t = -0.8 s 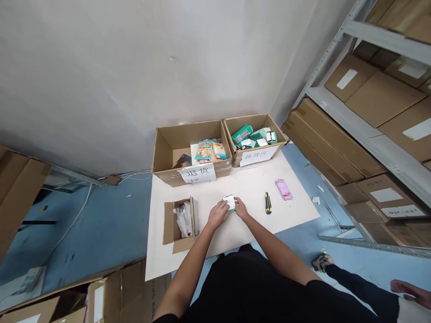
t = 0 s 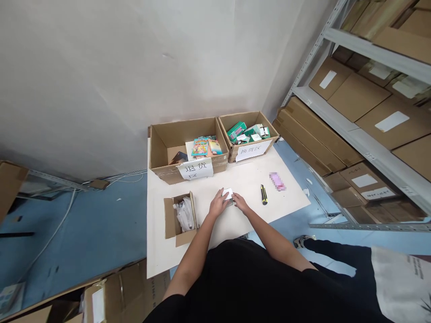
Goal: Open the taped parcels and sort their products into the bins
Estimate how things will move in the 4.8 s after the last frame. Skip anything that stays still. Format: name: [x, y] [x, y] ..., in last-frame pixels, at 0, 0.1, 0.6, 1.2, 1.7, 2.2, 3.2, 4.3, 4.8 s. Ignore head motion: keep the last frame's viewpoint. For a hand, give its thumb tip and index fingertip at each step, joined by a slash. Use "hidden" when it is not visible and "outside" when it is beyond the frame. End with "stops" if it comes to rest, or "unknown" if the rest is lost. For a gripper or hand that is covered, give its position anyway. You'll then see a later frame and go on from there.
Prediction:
small white and green product box: [228, 195] [228, 195] [230, 196] [234, 174] [245, 119] [246, 126] hidden hidden hidden
small open cardboard box with plastic packing: [183, 217] [183, 217] [183, 217] [183, 217] [183, 217] [183, 217] [185, 217] [319, 195] [337, 235]
left hand: [227, 200]/[229, 193] [228, 201]/[229, 194] [227, 204]/[224, 193] [232, 181]/[233, 173] [245, 128]/[245, 119] unknown
right hand: [232, 194]/[230, 194] [232, 196]/[230, 194] [234, 199]/[233, 195] [238, 182]/[238, 173] [249, 128]/[249, 118] [253, 122]/[252, 111] [187, 234]/[181, 226] [319, 216]/[319, 214] [354, 237]/[361, 232]

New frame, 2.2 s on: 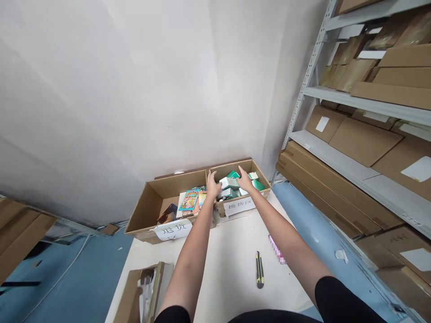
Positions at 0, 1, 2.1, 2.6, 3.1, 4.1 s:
small open cardboard box with plastic packing: [143, 294] [153, 299] [340, 287] outside outside hidden
right hand: [235, 179]/[235, 167] outside/[140, 317] outside outside [307, 286]/[307, 267] outside

